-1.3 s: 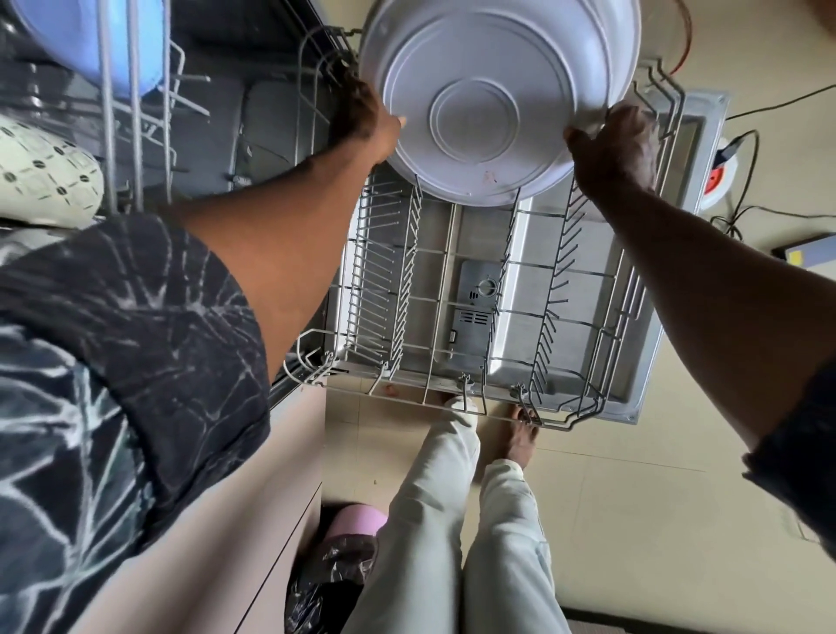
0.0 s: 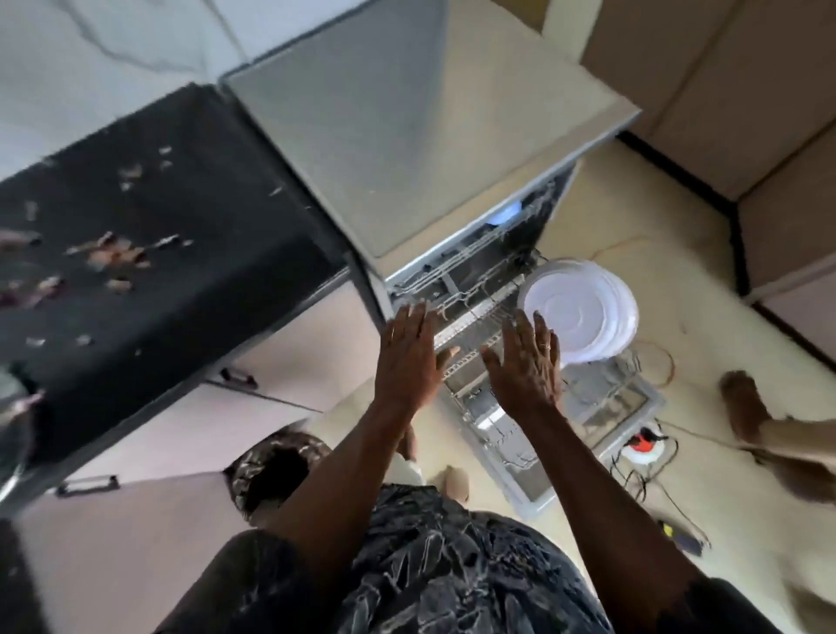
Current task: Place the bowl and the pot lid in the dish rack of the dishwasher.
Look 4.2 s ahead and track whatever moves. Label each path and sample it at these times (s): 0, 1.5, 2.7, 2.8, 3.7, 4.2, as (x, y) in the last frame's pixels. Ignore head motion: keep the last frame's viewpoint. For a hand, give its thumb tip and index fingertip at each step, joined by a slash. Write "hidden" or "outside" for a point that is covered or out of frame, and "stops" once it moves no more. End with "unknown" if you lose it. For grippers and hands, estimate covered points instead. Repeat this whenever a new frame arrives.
left hand: (452, 348)/(432, 313) outside outside outside outside outside
right hand: (486, 348)/(506, 318) outside outside outside outside outside/(26, 362)

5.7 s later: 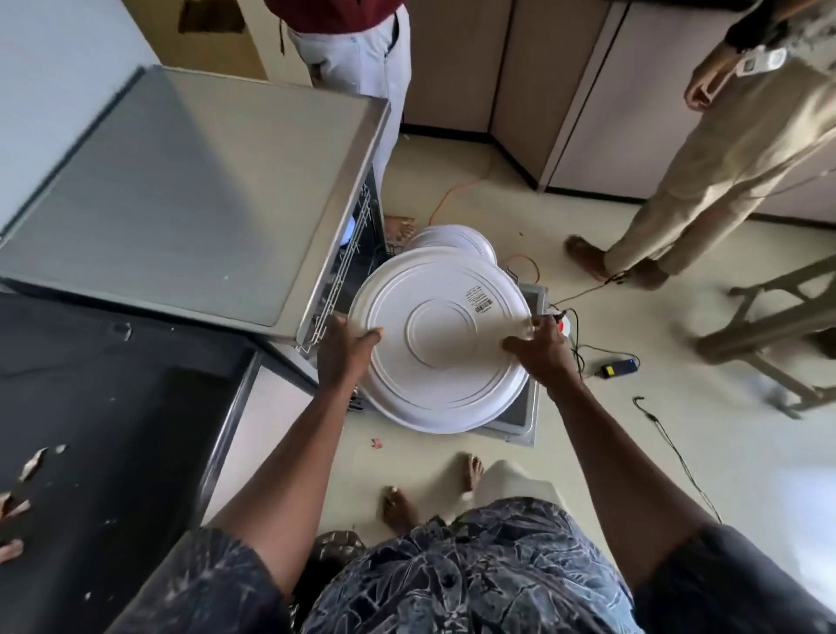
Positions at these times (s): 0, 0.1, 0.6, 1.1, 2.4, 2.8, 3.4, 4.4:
white plate with barcode sticker: (440, 336) (445, 341) (453, 344) (450, 322) (435, 289) (437, 283) (436, 294) (438, 296)
left hand: (379, 329)/(347, 326) (387, 327)/(355, 323) (413, 303)/(382, 303) (418, 281)/(398, 280) (401, 262)/(385, 254) (402, 255)/(385, 248) (403, 264)/(387, 256) (417, 270)/(398, 261)
right hand: (503, 343)/(529, 326) (506, 347)/(533, 333) (511, 323)/(534, 314) (498, 294)/(516, 289) (471, 273)/(486, 275) (474, 274)/(488, 274) (471, 281)/(492, 280) (474, 285)/(483, 283)

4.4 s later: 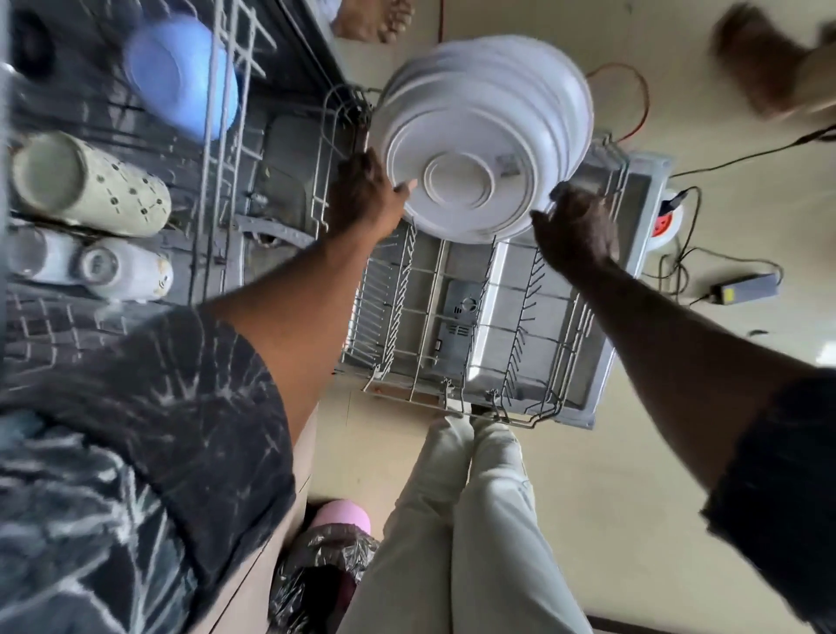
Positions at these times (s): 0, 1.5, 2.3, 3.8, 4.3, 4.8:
left hand: (411, 175)/(369, 147) outside outside outside outside outside
right hand: (538, 211)/(557, 201) outside/(391, 579) outside outside outside outside

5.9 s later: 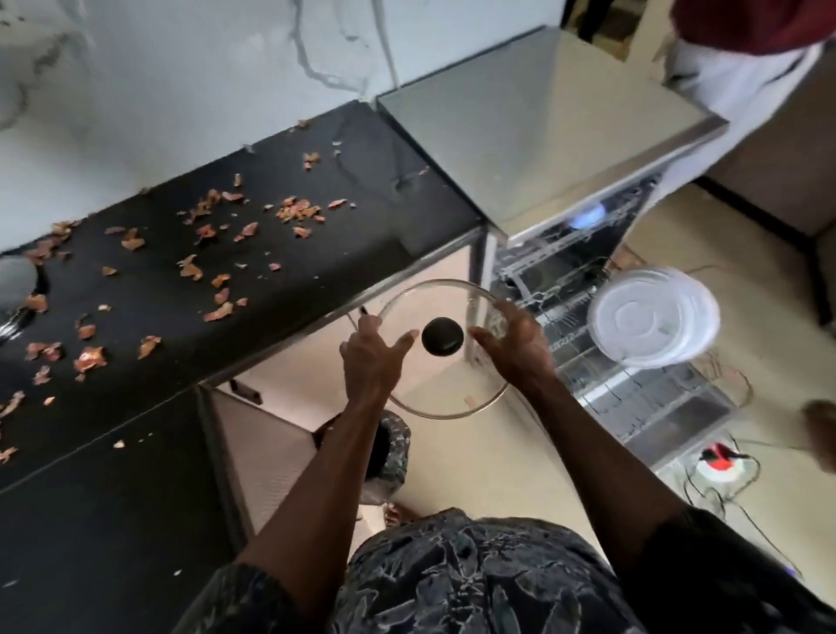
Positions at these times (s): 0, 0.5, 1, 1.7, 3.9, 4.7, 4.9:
glass pot lid with black knob: (443, 346) (615, 401) (697, 396) (662, 323) hidden (635, 334) (630, 335)
left hand: (414, 331)/(380, 328) (586, 382)/(548, 357) (668, 376)/(623, 332) (641, 312)/(614, 283) unknown
right hand: (471, 329)/(495, 305) (650, 394)/(680, 377) (736, 403)/(777, 392) (683, 341)/(735, 337) unknown

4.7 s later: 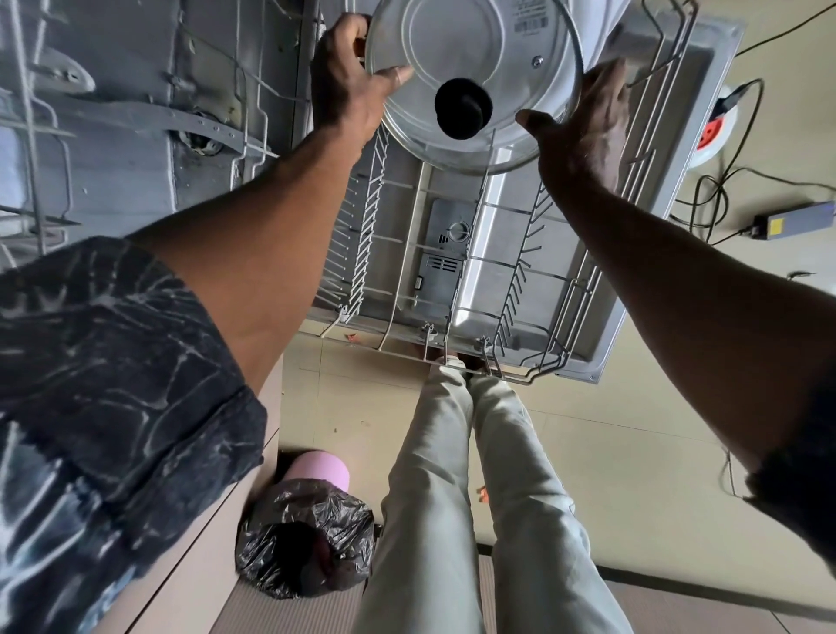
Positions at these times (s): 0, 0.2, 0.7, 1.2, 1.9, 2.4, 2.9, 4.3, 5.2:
glass pot lid with black knob: (470, 85) (463, 92) (463, 109) (467, 111) (462, 116) stops
left hand: (406, 71)/(370, 39) (400, 87)/(360, 52) (397, 97)/(363, 68) (407, 98)/(368, 66) (506, 230)/(419, 128) unknown
right hand: (525, 109)/(588, 76) (514, 117)/(577, 82) (517, 134)/(564, 112) (544, 132)/(573, 108) (573, 220)/(624, 123) unknown

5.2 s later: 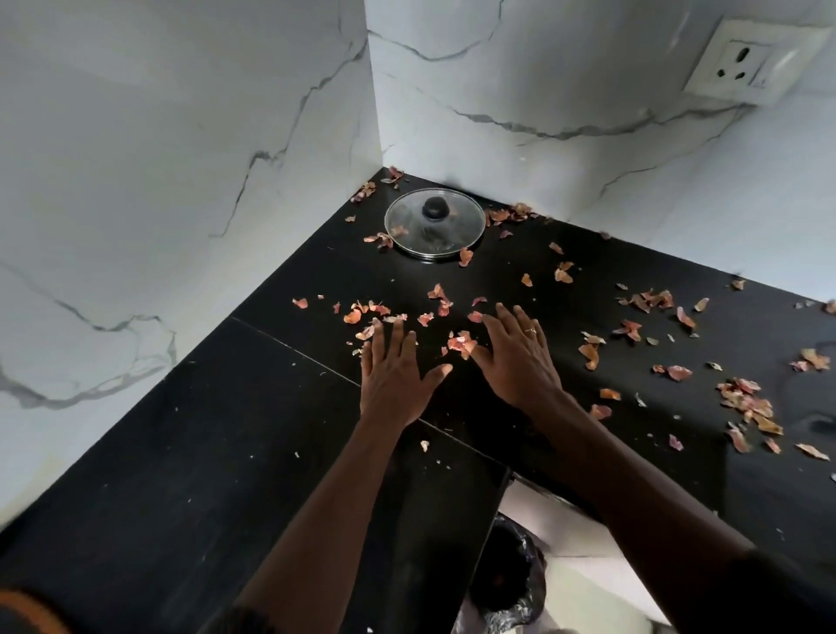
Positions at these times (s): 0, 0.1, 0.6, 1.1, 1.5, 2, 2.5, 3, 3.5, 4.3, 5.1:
glass pot lid with black knob and steel rim: (435, 221) (435, 221) (435, 221) (433, 223) (438, 216) (484, 304) (574, 440) (743, 619) outside outside outside
left hand: (444, 364)/(408, 327) (439, 346)/(406, 314) (429, 251)/(408, 243) (431, 216)/(389, 219) (426, 218)/(414, 208) (461, 308)/(436, 283) (553, 437)/(525, 394) outside/(687, 566) outside outside outside
right hand: (472, 346)/(485, 313) (468, 326)/(481, 298) (470, 245)/(478, 243) (460, 225)/(475, 223) (468, 215)/(490, 216) (534, 298)/(551, 292) (643, 472)/(660, 464) outside outside outside outside

